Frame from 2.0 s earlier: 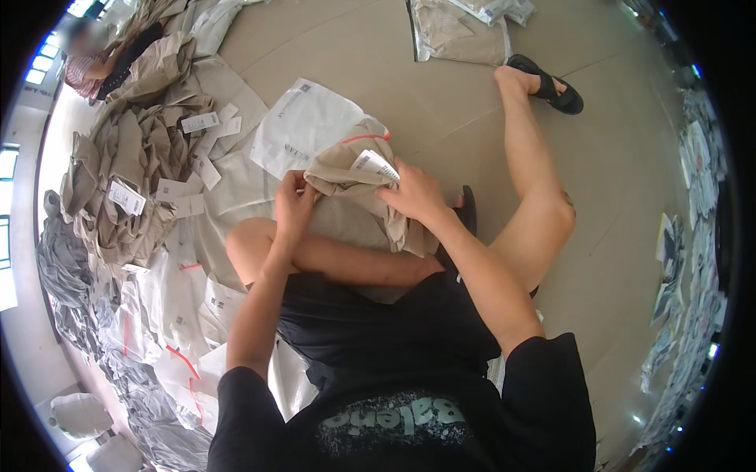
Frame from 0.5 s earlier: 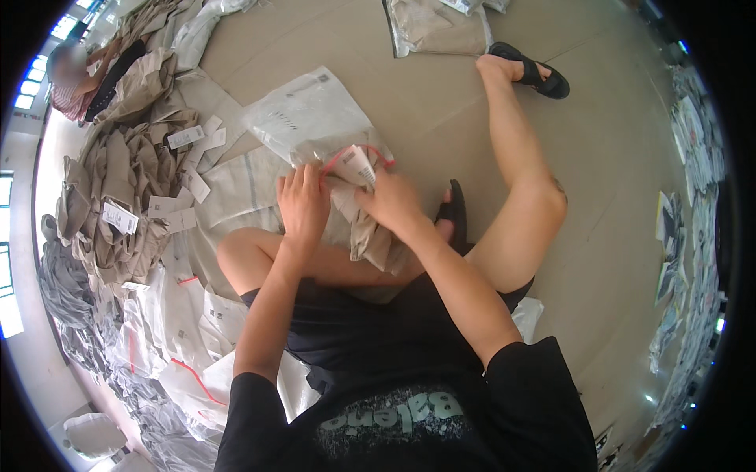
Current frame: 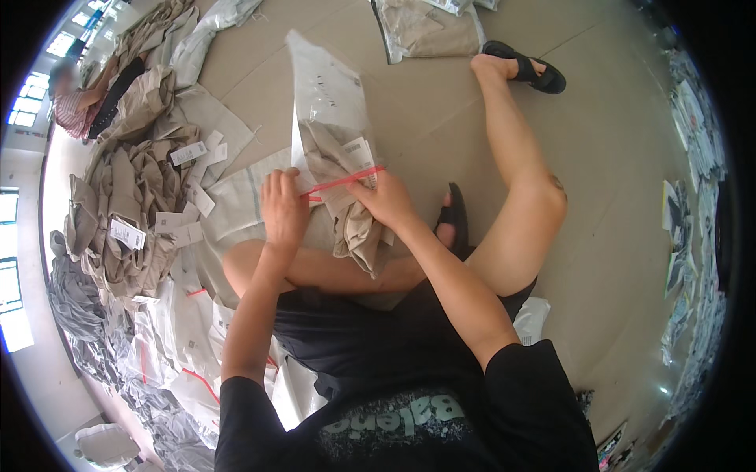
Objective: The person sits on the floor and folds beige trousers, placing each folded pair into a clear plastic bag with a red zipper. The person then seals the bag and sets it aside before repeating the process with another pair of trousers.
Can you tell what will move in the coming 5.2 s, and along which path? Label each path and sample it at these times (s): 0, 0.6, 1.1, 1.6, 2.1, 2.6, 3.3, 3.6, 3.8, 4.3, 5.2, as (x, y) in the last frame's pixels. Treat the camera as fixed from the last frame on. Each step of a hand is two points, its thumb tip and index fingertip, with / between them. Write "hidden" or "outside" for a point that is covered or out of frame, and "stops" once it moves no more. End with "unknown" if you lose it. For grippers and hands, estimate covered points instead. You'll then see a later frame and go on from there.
beige folded garment: (348, 201) (360, 151) (350, 144) (345, 152) (344, 148) (351, 154) (359, 155) (348, 156) (326, 123) (321, 140) (300, 168)
clear plastic bag with red zipper: (331, 118) (355, 115) (332, 120) (332, 134) (333, 134) (337, 132) (340, 133) (333, 134) (326, 133) (328, 172) (291, 190)
left hand: (299, 190)/(298, 172) (339, 220)/(332, 216) (345, 203)/(332, 185) (352, 212)/(346, 211) (355, 211)/(347, 209) (359, 210)/(354, 204) (348, 218)/(343, 207) (320, 202)/(317, 196) (264, 156)/(263, 154) (216, 195)/(222, 189) (413, 130)/(414, 117)
right hand: (350, 184)/(365, 180) (367, 148)/(366, 144) (341, 157)/(373, 118) (377, 153)/(383, 131) (345, 210)/(334, 195) (366, 175)/(380, 135) (419, 152)/(418, 149) (407, 132)/(406, 131) (394, 88)/(395, 91) (428, 90)/(431, 99) (428, 120)/(426, 110)

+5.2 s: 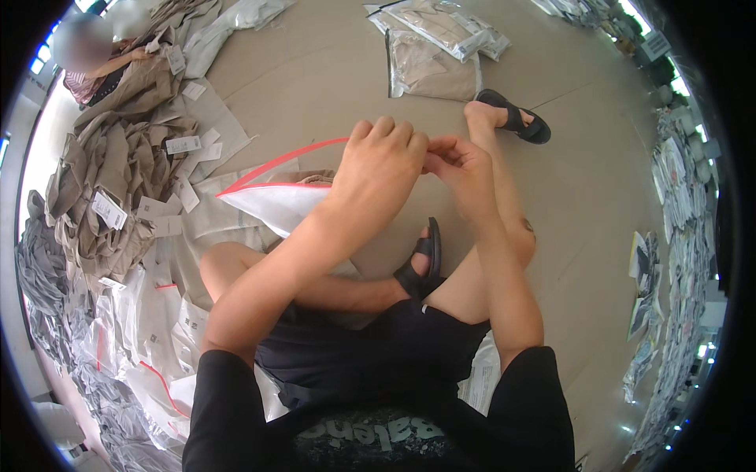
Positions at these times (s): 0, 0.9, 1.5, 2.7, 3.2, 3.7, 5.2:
beige folded garment: (301, 179) (342, 204) (358, 213) (430, 18) (456, 34) stops
clear plastic bag with red zipper: (289, 198) (365, 153) (356, 212) (438, 13) (453, 29) stops
beige garment with collar and white tag: hidden hidden hidden hidden hidden (77, 187) (266, 189)
left hand: (410, 162)/(413, 151) (276, 140)/(262, 141) (323, 204)/(312, 215) (245, 325)/(243, 323) (95, 226)/(87, 215) (58, 211)/(57, 206) (219, 191)/(218, 175)
right hand: (423, 155)/(422, 146) (459, 118)/(453, 116) (334, 214)/(338, 180) (477, 40)/(454, 43) (176, 246)/(238, 403) (168, 261)/(196, 318) (320, 181)/(336, 158)

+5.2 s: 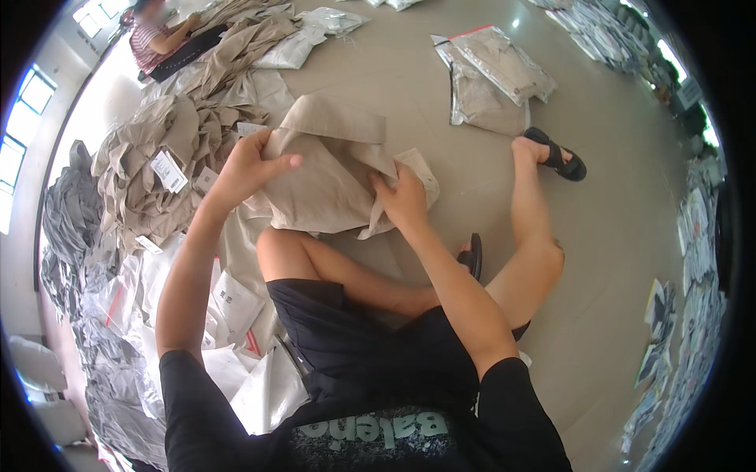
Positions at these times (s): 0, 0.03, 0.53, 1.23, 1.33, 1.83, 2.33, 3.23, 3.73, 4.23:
beige garment with collar and white tag: (331, 171) (333, 172) (317, 115) (363, 128) (371, 135) (389, 163) (381, 176) (415, 147) (418, 163) (417, 171)
left hand: (297, 159)/(292, 149) (296, 166)/(292, 155) (214, 69)/(203, 55) (260, 14)/(249, 8) (277, 36)/(273, 32) (296, 226)/(296, 197) (279, 209)/(283, 202) (403, 120)/(397, 104) (370, 137)/(369, 125) (369, 121)/(372, 108)
right hand: (375, 175)/(390, 159) (379, 177)/(389, 163) (479, 48)/(469, 28) (490, 43)/(490, 34) (480, 63)/(479, 50) (472, 219)/(471, 180) (507, 199)/(507, 197) (413, 151)/(399, 153) (458, 177)/(465, 186) (431, 215)/(431, 218)

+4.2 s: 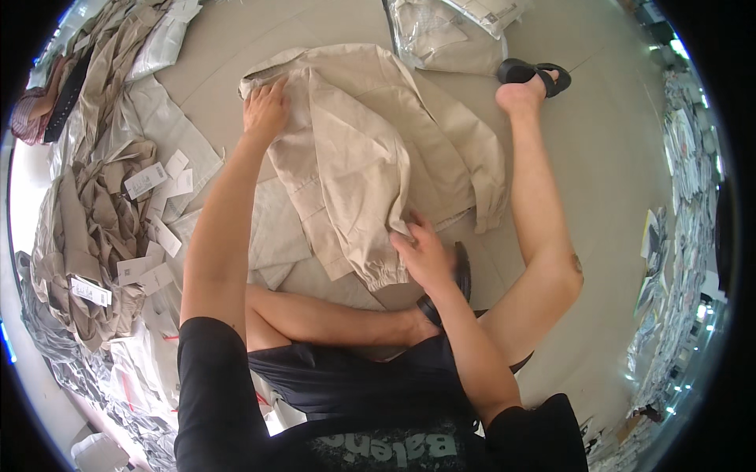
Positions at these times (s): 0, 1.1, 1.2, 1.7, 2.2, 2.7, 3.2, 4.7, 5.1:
beige garment with collar and white tag: (366, 159) (362, 162) (360, 159) (361, 163) (336, 192) (334, 193) (327, 213) (344, 173) (321, 147)
left hand: (285, 98)/(284, 77) (283, 104)/(281, 106) (281, 113)/(275, 111) (370, 171)/(359, 143) (278, 249)/(299, 238) (266, 210)/(296, 205) (312, 305)/(301, 270) (370, 203)/(368, 170) (343, 181)/(338, 158)
right hand: (399, 231)/(399, 226) (396, 258)/(397, 249) (402, 256)/(409, 246) (484, 163)/(484, 148) (347, 252)/(350, 216) (421, 201)/(423, 187) (363, 230)/(357, 222) (323, 70)/(345, 55) (366, 103)/(356, 93)

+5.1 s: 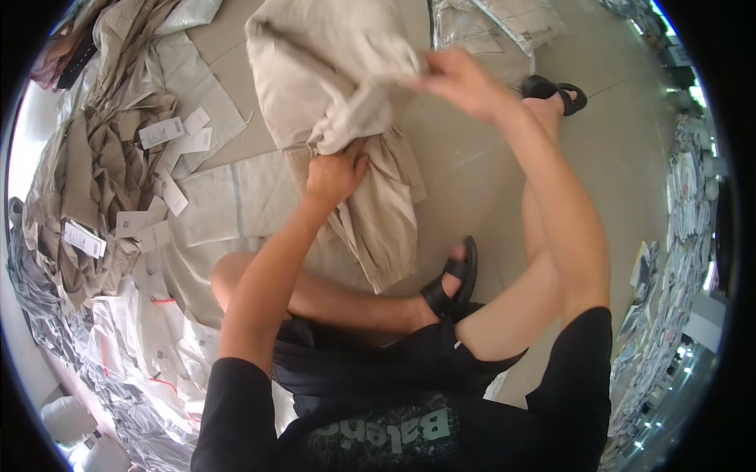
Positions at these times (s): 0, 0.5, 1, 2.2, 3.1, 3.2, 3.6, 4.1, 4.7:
beige garment with collar and white tag: (348, 124) (360, 203) (360, 200) (370, 194) (351, 196) (360, 198) (367, 205) (368, 202) (347, 193)
left hand: (361, 162)/(359, 140) (308, 209)/(311, 191) (314, 184)/(298, 182) (344, 132)/(323, 141) (314, 193)/(284, 195) (320, 201)/(298, 205) (343, 215)/(315, 207) (355, 221)/(331, 214) (403, 255)/(379, 224)
right hand: (406, 86)/(396, 77) (435, 206)/(422, 200) (390, 139)/(396, 141) (433, 135)/(437, 133) (384, 190)/(425, 152) (384, 193)/(425, 153) (390, 202)/(413, 169) (393, 205)/(420, 168) (356, 237)/(392, 164)

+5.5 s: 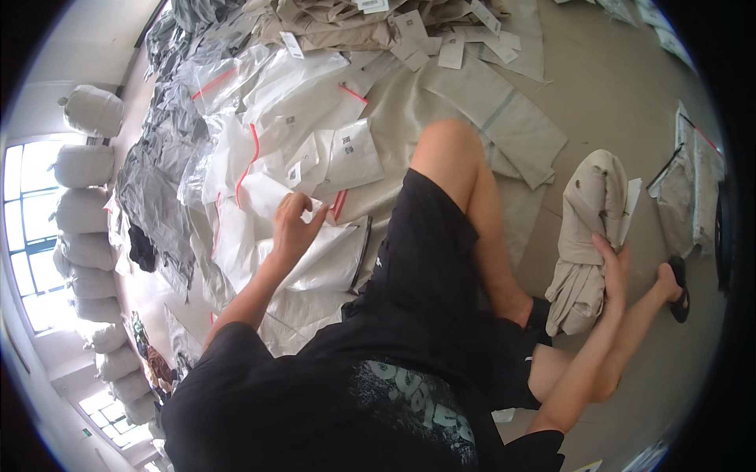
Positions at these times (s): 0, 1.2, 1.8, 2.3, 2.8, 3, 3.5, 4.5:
beige garment with collar and white tag: (588, 236) (577, 259) (591, 286) (551, 291) (561, 250) (545, 252) (563, 251) (580, 241)
clear plastic bag with red zipper: (266, 206) (264, 151) (598, 168) (617, 211) (630, 211) (630, 218) (611, 197) (647, 198)
left hand: (322, 206)/(311, 207) (278, 107)/(269, 116) (572, 207)/(566, 205) (560, 182)/(560, 181) (552, 191)/(555, 190) (560, 205)/(567, 204) (536, 190)/(538, 183) (580, 165)/(580, 165)
right hand: (598, 236)/(607, 223) (577, 276)/(588, 251) (584, 295)/(598, 270) (550, 322)/(572, 273) (562, 276)/(587, 243) (558, 272)/(582, 239) (570, 256)/(592, 241) (584, 246)/(593, 232)

